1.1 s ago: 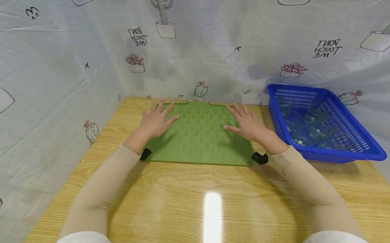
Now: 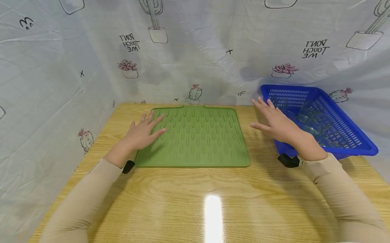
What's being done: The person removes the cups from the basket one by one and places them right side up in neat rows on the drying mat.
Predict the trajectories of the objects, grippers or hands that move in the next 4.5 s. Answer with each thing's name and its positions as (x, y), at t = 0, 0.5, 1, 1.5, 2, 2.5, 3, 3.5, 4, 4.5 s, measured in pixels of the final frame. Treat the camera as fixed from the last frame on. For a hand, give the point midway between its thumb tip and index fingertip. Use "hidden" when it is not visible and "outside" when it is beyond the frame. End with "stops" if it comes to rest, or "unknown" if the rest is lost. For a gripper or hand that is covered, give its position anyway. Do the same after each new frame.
left hand: (161, 121) (157, 127) (150, 135) (146, 142) (146, 145) (145, 146) unknown
right hand: (251, 112) (268, 114) (281, 119) (291, 121) (296, 123) (299, 128) (299, 131) (297, 134) (298, 130) (301, 126)

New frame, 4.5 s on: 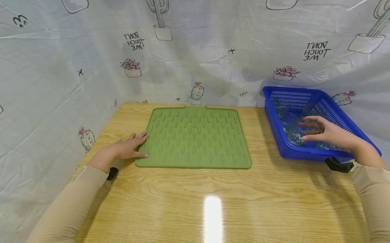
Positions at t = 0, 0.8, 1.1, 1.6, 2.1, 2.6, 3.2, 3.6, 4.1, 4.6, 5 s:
clear glass cup: (301, 132) (298, 126) (297, 123) (295, 118) (291, 114) (280, 113) (266, 104) (254, 102) (242, 102) (225, 107) (213, 114)
right hand: (303, 128) (300, 120) (299, 118) (297, 112) (289, 107) (277, 105) (262, 96) (252, 94) (239, 95) (221, 100) (208, 107)

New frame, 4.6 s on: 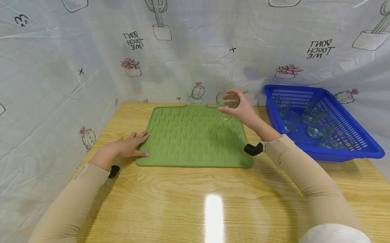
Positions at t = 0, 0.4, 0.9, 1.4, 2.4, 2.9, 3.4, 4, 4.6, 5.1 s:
clear glass cup: (225, 106) (213, 113) (201, 119) (190, 121) (177, 120) (177, 117) stops
right hand: (222, 99) (208, 107) (195, 114) (184, 116) (172, 114) (171, 110) stops

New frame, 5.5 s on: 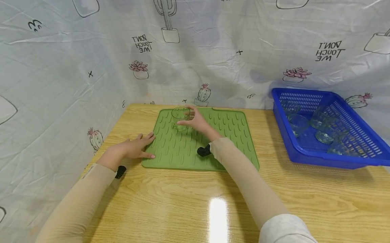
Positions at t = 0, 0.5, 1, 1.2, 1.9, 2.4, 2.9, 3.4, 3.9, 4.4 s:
right hand: (180, 113) (185, 112) (192, 110) (195, 110) (212, 111) (229, 109) (255, 99) (273, 90) (292, 89) (298, 101)

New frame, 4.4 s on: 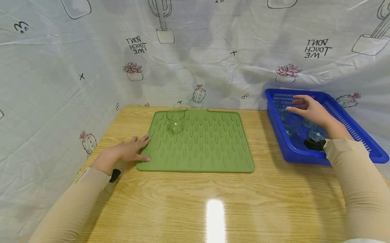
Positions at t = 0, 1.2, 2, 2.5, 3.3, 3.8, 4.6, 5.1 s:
clear glass cup: (291, 125) (291, 125) (294, 123) (294, 121) (293, 114) (296, 107) (295, 103) (286, 100)
right hand: (291, 101) (289, 118) (288, 122) (289, 121) (296, 109) (299, 102) (292, 97) (282, 96)

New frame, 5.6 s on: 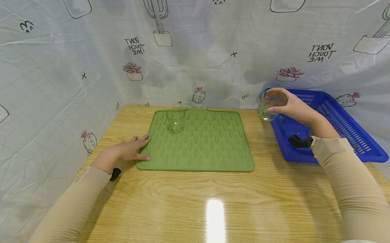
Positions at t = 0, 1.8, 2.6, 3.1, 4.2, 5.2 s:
clear glass cup: (270, 105) (227, 108) (214, 115) (209, 119) (202, 121) (198, 122)
right hand: (266, 100) (222, 100) (210, 108) (205, 112) (196, 115) (194, 116)

